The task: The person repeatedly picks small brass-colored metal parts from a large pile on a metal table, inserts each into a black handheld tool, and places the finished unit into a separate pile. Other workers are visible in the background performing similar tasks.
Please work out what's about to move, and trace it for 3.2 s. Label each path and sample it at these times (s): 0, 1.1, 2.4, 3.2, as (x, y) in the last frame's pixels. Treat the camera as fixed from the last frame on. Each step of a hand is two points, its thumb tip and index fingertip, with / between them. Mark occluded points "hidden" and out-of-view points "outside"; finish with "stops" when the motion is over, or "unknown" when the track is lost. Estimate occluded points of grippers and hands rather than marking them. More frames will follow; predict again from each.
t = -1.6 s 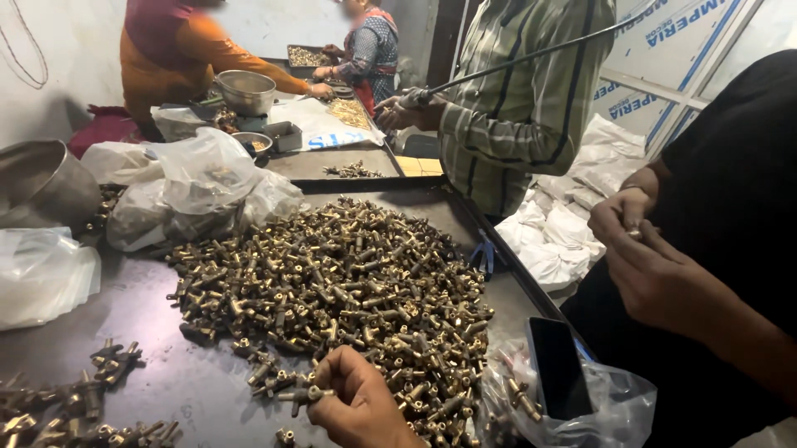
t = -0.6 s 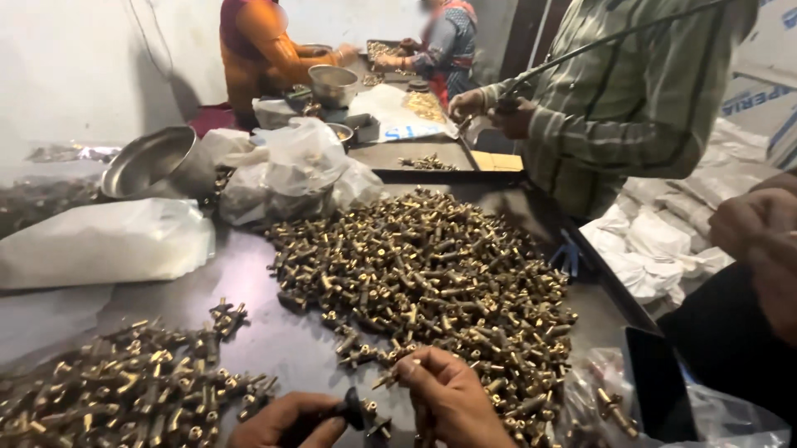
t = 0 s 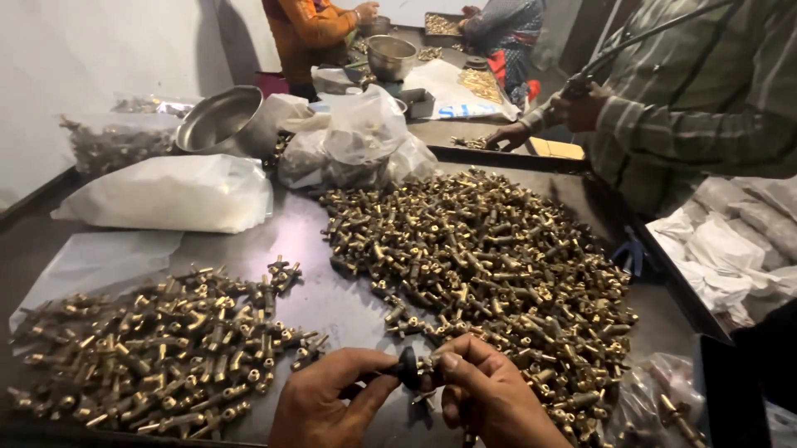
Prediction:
black knob tool: (406, 367) (375, 376) (402, 378) (391, 402)
small brass valve: (421, 401) (421, 401) (435, 372) (419, 399)
left hand: (390, 385)/(392, 365) (366, 394)/(360, 377) (387, 395)/(390, 370) (373, 396)/(379, 386)
right hand: (449, 355)/(441, 361) (444, 357)/(438, 369) (451, 374)/(441, 361) (425, 408)/(421, 391)

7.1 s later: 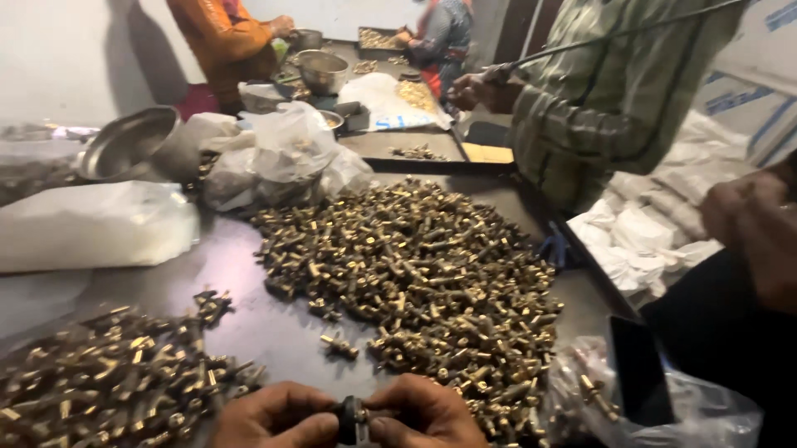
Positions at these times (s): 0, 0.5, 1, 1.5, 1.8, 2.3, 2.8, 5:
black knob tool: (346, 419) (351, 417) (317, 396) (314, 388) (332, 384) (337, 405) (344, 422) hidden
small brass valve: (339, 346) (339, 346) (332, 341) (373, 357) (372, 381) (367, 399) (373, 420) (708, 228)
left hand: (325, 419)/(324, 409) (331, 432)/(328, 421) (302, 421)/(300, 395) (303, 407)/(302, 391) (317, 402)/(318, 385) (318, 416)/(323, 390) (319, 435)/(325, 427) (633, 303)/(649, 291)
right hand: (377, 427)/(373, 410) (397, 397)/(392, 406) (328, 347)/(338, 326) (379, 372)/(374, 354) (383, 377)/(375, 380) (368, 401)/(361, 395) (375, 407)/(373, 423) (702, 238)/(721, 225)

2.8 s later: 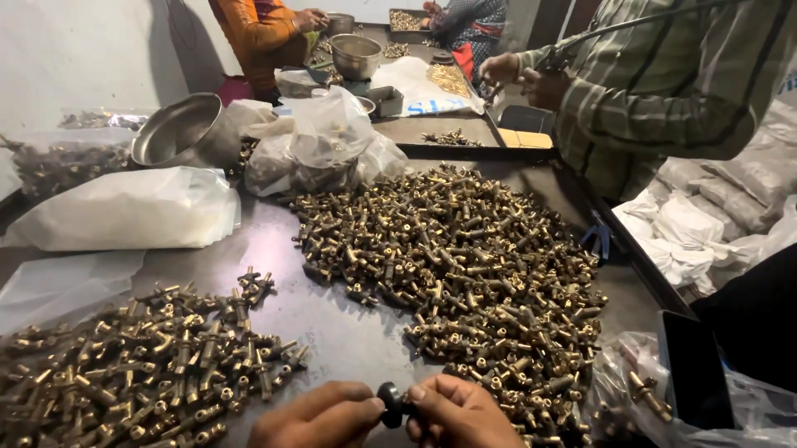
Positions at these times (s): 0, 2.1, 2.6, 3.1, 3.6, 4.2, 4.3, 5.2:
black knob tool: (389, 404) hidden hidden hidden (392, 400) (403, 407) (393, 418) (351, 395)
small brass valve: (412, 404) (789, 214) (516, 327) (432, 389) (433, 407) (432, 406) (419, 414) hidden
left hand: (364, 415)/(370, 408) (694, 294)/(713, 281) (533, 328)/(539, 309) unknown
right hand: (416, 391)/(413, 407) (785, 224)/outside (598, 356)/(586, 340) (439, 398)/(442, 381) (441, 413)/(442, 396) (435, 418)/(437, 401) (430, 426)/(433, 410) (378, 317)/(377, 283)

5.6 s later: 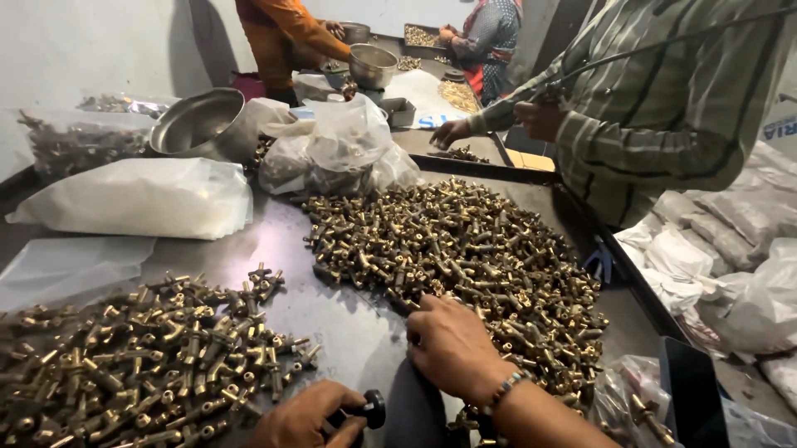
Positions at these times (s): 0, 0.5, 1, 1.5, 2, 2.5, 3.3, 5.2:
black knob tool: (372, 408) (391, 393) (424, 370) (415, 389) (405, 398) (385, 406) (385, 401) (404, 390)
small brass valve: hidden (464, 344) (454, 379) (442, 395) (453, 391) hidden hidden hidden
small brass valve: hidden hidden hidden hidden hidden (442, 330) (467, 330) (425, 395)
left hand: (358, 423)/(358, 396) (379, 406)/(381, 389) (411, 381)/(412, 362) (397, 389)/(400, 372) (367, 394)/(362, 378) (371, 422)/(371, 396) (373, 412)/(370, 394) (384, 399)/(390, 381)
right hand: (412, 349)/(416, 341) (492, 350)/(485, 342) (475, 380)/(465, 367) (449, 402)/(449, 390) (467, 388)/(461, 380) (433, 332)/(429, 312) (482, 334)/(478, 325) (428, 396)/(424, 384)

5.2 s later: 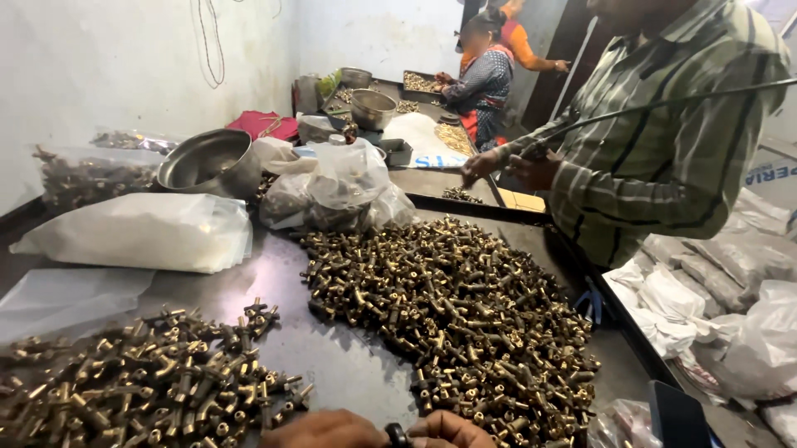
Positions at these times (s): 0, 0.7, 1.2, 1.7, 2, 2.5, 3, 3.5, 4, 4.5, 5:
black knob tool: (396, 436) (339, 442) (357, 439) (353, 435) (370, 427) (387, 426) (397, 444) (392, 445) (337, 428) (356, 426) (373, 426)
small brass valve: hidden hidden hidden hidden (425, 389) (414, 425) (421, 437) (414, 442) hidden hidden hidden
small brass valve: hidden hidden hidden hidden (382, 447) (382, 447) (382, 447) (382, 447) (382, 447) (393, 423) (399, 425)
left hand: (375, 445)/(382, 426) outside/(325, 439) outside/(339, 433) (350, 436)/(344, 421) (355, 439)/(352, 424) (374, 437)/(377, 416) outside/(383, 434) outside/(379, 437) (329, 442)/(326, 418) (343, 441)/(343, 418) (358, 439)/(361, 414)
right hand: (421, 441)/(418, 428) (358, 359)/(354, 316) (411, 361)/(413, 354) (403, 407)/(407, 384) (407, 401)/(432, 389) (428, 436)/(417, 407) outside/(417, 433) (427, 447)/(420, 438) (371, 377)/(367, 344) (403, 443)/(410, 420) (415, 443)/(408, 427)

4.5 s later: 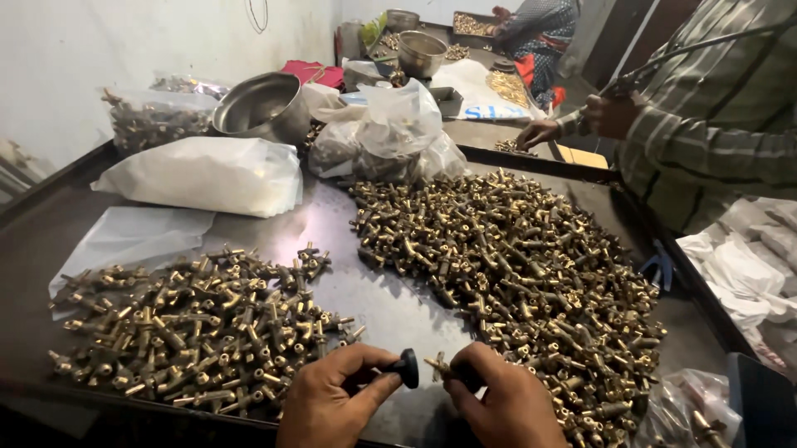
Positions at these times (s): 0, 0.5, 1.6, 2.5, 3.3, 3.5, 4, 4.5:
black knob tool: (407, 367) (425, 368) (423, 386) (393, 365) (394, 373) (396, 374) (418, 357) (423, 373)
small brass valve: hidden hidden hidden hidden (428, 361) (428, 371) (444, 361) (442, 372)
left hand: (395, 380)/(395, 359) (410, 378)/(414, 357) (409, 379)/(413, 379) (379, 375)/(375, 356) (385, 377)/(379, 360) (384, 377)/(378, 359) (406, 366)/(405, 343) (408, 369)/(414, 368)
right hand: (451, 388)/(457, 368) (463, 389)/(456, 374) (457, 396)/(453, 381) (474, 293)/(485, 282) (446, 355)/(412, 339) (436, 371)/(414, 365) (446, 378)/(438, 366) (454, 384)/(444, 363)

